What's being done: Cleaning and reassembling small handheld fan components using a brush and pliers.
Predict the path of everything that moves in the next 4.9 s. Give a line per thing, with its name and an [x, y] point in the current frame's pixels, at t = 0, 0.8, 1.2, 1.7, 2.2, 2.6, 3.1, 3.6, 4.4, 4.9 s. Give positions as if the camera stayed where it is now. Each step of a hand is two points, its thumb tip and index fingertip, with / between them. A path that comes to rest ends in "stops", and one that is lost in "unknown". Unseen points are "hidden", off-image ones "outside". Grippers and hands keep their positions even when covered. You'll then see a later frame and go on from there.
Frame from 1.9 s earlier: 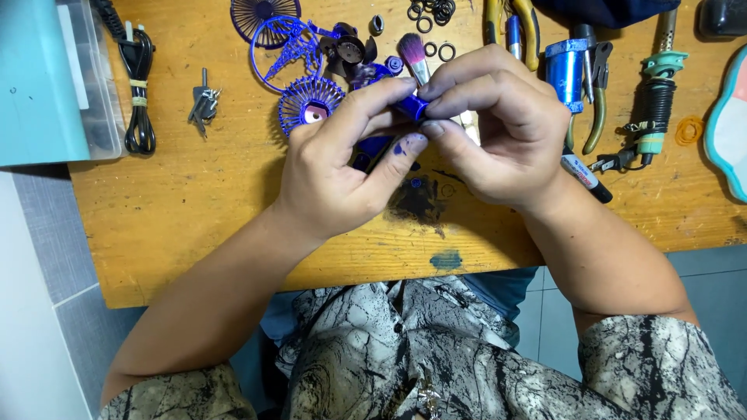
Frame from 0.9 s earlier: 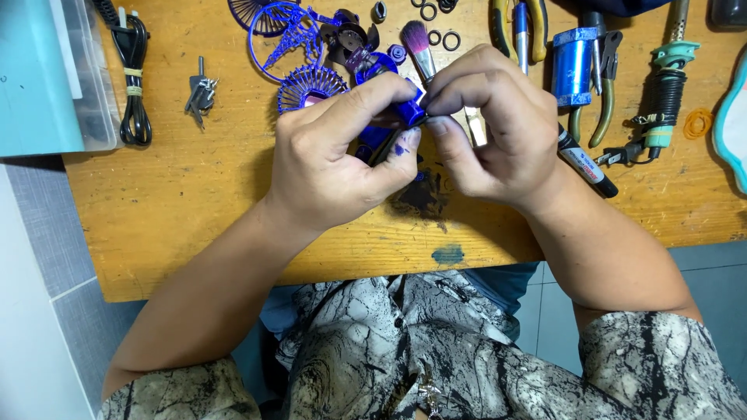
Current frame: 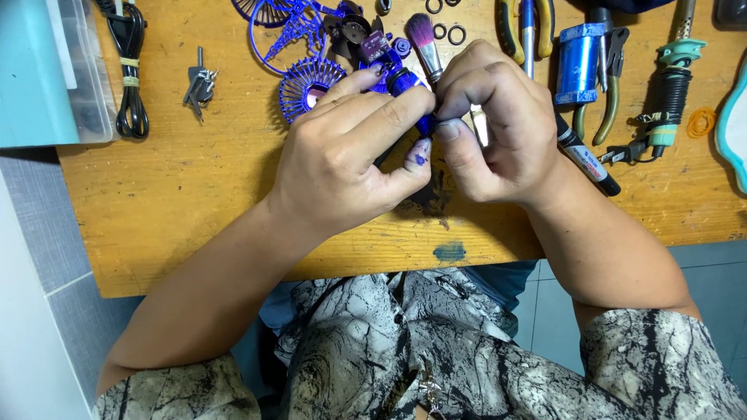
blue cylindrical tube: [409, 98] [415, 100] [416, 97] [419, 95] [425, 81] [423, 82] [455, 73] [438, 85] [441, 82] [442, 98]
black rubber O-ring: [432, 124] [439, 118] [439, 118] [440, 115] [455, 103] [468, 92] [485, 78] [467, 86] [443, 82] [424, 98]
left hand: [417, 133]/[428, 101] [427, 138]/[433, 103] [425, 132]/[433, 94] [426, 133]/[432, 87] [399, 130]/[422, 59] [393, 133]/[418, 62] [350, 73]/outside [393, 97]/[402, 62] [403, 94]/[405, 67] [415, 105]/[415, 80]
right hand: [448, 119]/[449, 113] [456, 107]/[455, 106] [456, 107]/[452, 104] [456, 107]/[451, 98] [427, 109]/[447, 71] [422, 94]/[437, 67] [468, 95]/[485, 52] [454, 105]/[467, 57] [438, 99]/[451, 56] [423, 113]/[427, 84]

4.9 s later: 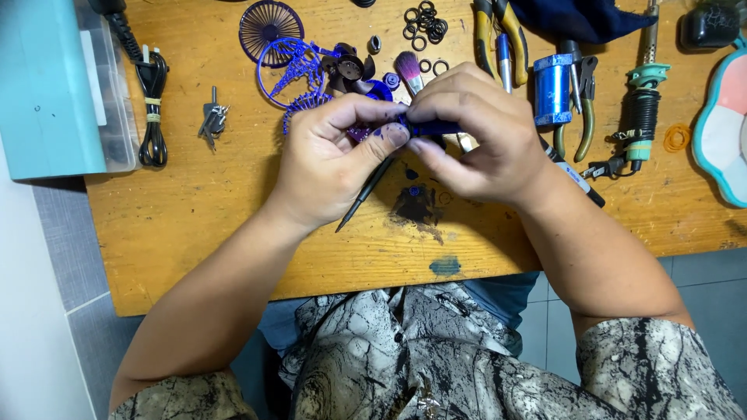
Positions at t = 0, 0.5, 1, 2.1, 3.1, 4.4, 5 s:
blue cylindrical tube: [426, 125] [425, 123] [423, 120] [421, 116] [423, 143] [395, 121] [391, 124]
left hand: [403, 132]/[402, 110] [402, 129]/[404, 109] [401, 129]/[400, 106] [406, 151]/[396, 121] [420, 163]/[423, 145] [402, 133]/[407, 97] [404, 129]/[405, 98]
right hand: [409, 138]/[412, 113] [414, 133]/[414, 114] [418, 128]/[410, 106] [446, 109]/[443, 72] [419, 40]/[423, 28] [423, 116]/[430, 105] [422, 125]/[427, 111]

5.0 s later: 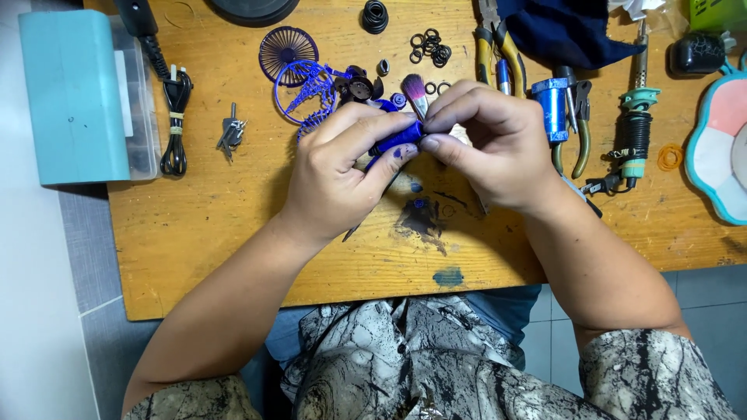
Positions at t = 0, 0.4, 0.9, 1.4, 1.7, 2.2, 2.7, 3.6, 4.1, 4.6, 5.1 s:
blue cylindrical tube: [397, 139] [396, 142] [394, 147] [399, 156] [399, 162] [405, 171] [414, 183] [412, 179] [418, 178] [405, 157] [421, 128]
black rubber O-ring: [423, 131] [421, 135] [422, 141] [428, 148] [428, 150] [430, 159] [431, 170] [433, 172] [432, 166] [438, 147] [445, 125]
left hand: [409, 144]/[411, 115] [412, 146]/[412, 121] [416, 153]/[415, 133] [418, 165]/[423, 144] [421, 168]/[423, 146] [421, 172]/[426, 160] [417, 182]/[423, 181] [429, 189]/[426, 172] [423, 178]/[431, 172] [419, 170]/[401, 141] [403, 147]/[395, 113]
right hand: [426, 140]/[430, 127] [424, 140]/[430, 129] [432, 132]/[431, 134] [433, 133]/[431, 135] [434, 134]/[432, 135] [436, 148]/[433, 150] [435, 155]/[429, 158] [434, 160]/[430, 159] [433, 158]/[429, 157] [428, 163]/[418, 142] [451, 132]/[451, 100]

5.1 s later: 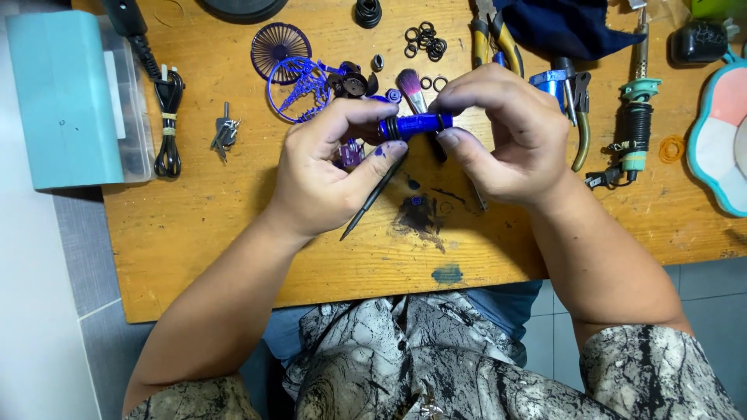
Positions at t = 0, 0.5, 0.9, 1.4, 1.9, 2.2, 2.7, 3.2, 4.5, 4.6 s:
blue cylindrical tube: [416, 125] [419, 130] [418, 129] [421, 133] [424, 132] [425, 131] [427, 123] [424, 136] [377, 94] [370, 87]
black rubber O-ring: [440, 121] [432, 127] [424, 129] [419, 134] [410, 132] [410, 132] [413, 125] hidden hidden hidden
left hand: [398, 144]/[389, 109] [403, 151]/[398, 121] [404, 149]/[398, 127] [407, 153]/[402, 127] [398, 145]/[394, 118] [398, 144]/[394, 122] [397, 140]/[394, 117] [398, 144]/[399, 125] [374, 120]/[364, 95] [368, 112]/[355, 89]
right hand: [447, 128]/[446, 95] [430, 139]/[428, 110] [427, 139]/[424, 116] [425, 144]/[422, 121] [418, 143]/[412, 119] [420, 141]/[418, 118] [417, 136]/[422, 113] [416, 139]/[405, 123] [459, 51]/[455, 16] [449, 53]/[441, 29]

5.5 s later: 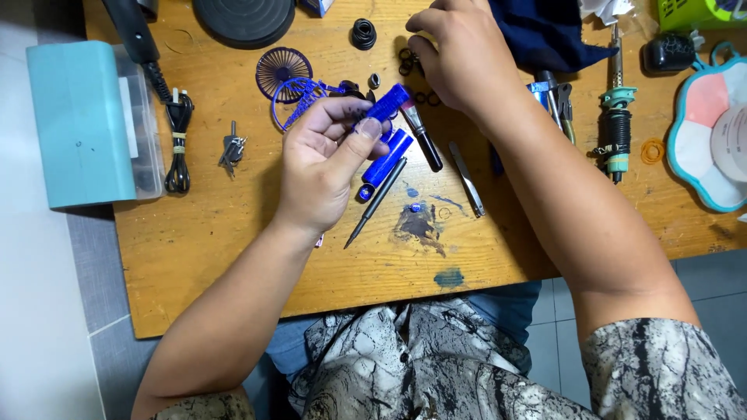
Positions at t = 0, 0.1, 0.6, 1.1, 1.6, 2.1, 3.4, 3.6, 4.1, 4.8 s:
blue cylindrical tube: [383, 110] [385, 109] [395, 124] [415, 142] [412, 138] [404, 142] [394, 139] [395, 138] [401, 146] [396, 145]
black rubber O-ring: hidden hidden [431, 87] [432, 127] [431, 143] [421, 151] [414, 151] [415, 152] [422, 156] [414, 153]
left hand: [375, 127]/[370, 107] [377, 128]/[372, 108] [390, 142]/[385, 117] [403, 156]/[411, 133] [417, 182]/[404, 119] [414, 175]/[407, 121] [405, 164]/[406, 132] [405, 164]/[407, 135] [411, 171]/[415, 142] [406, 169]/[411, 146]
right hand: [412, 38]/[411, 25] [404, 43]/[405, 32] [436, 79]/[437, 75] [440, 133]/[441, 119] [429, 151]/[437, 140] [419, 159]/[431, 149] [420, 149]/[423, 143] [423, 152]/[427, 144] [431, 157]/[436, 153] [423, 151]/[428, 148]

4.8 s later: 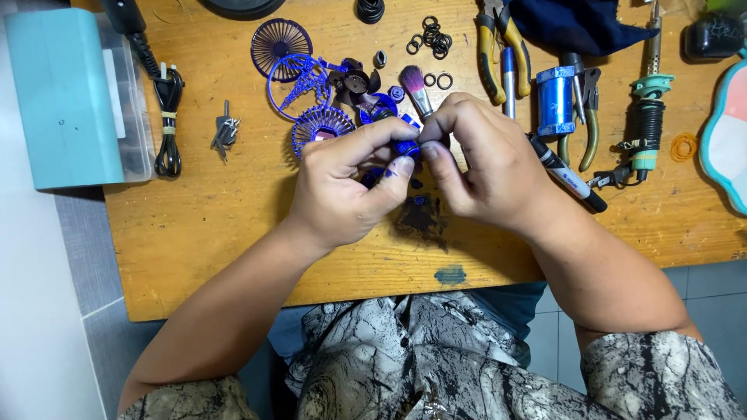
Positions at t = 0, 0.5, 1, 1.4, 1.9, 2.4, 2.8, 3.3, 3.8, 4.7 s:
blue cylindrical tube: [399, 135] [405, 131] [403, 123] [422, 108] [422, 120] [424, 129] [422, 120] [427, 126] [433, 130] [428, 140]
black rubber O-ring: [418, 145] [425, 139] [441, 125] [454, 113] [456, 121] [453, 130] [445, 119] [432, 127] [422, 131] [415, 141]
left hand: [408, 163]/[415, 138] [415, 160]/[414, 125] [417, 175]/[406, 110] [391, 156]/[373, 97] [388, 139]/[392, 106] [396, 140]/[397, 112] [390, 137]/[391, 107] [396, 142]/[398, 113] [403, 147]/[405, 118] [402, 148]/[409, 125]
right hand: [428, 143]/[434, 141] [443, 133]/[437, 130] [413, 144]/[434, 118] [445, 125]/[463, 99] [453, 133]/[463, 102] [430, 145]/[433, 114] [438, 134]/[449, 102] [440, 140]/[447, 109] [423, 152]/[428, 106] [422, 151]/[416, 130]

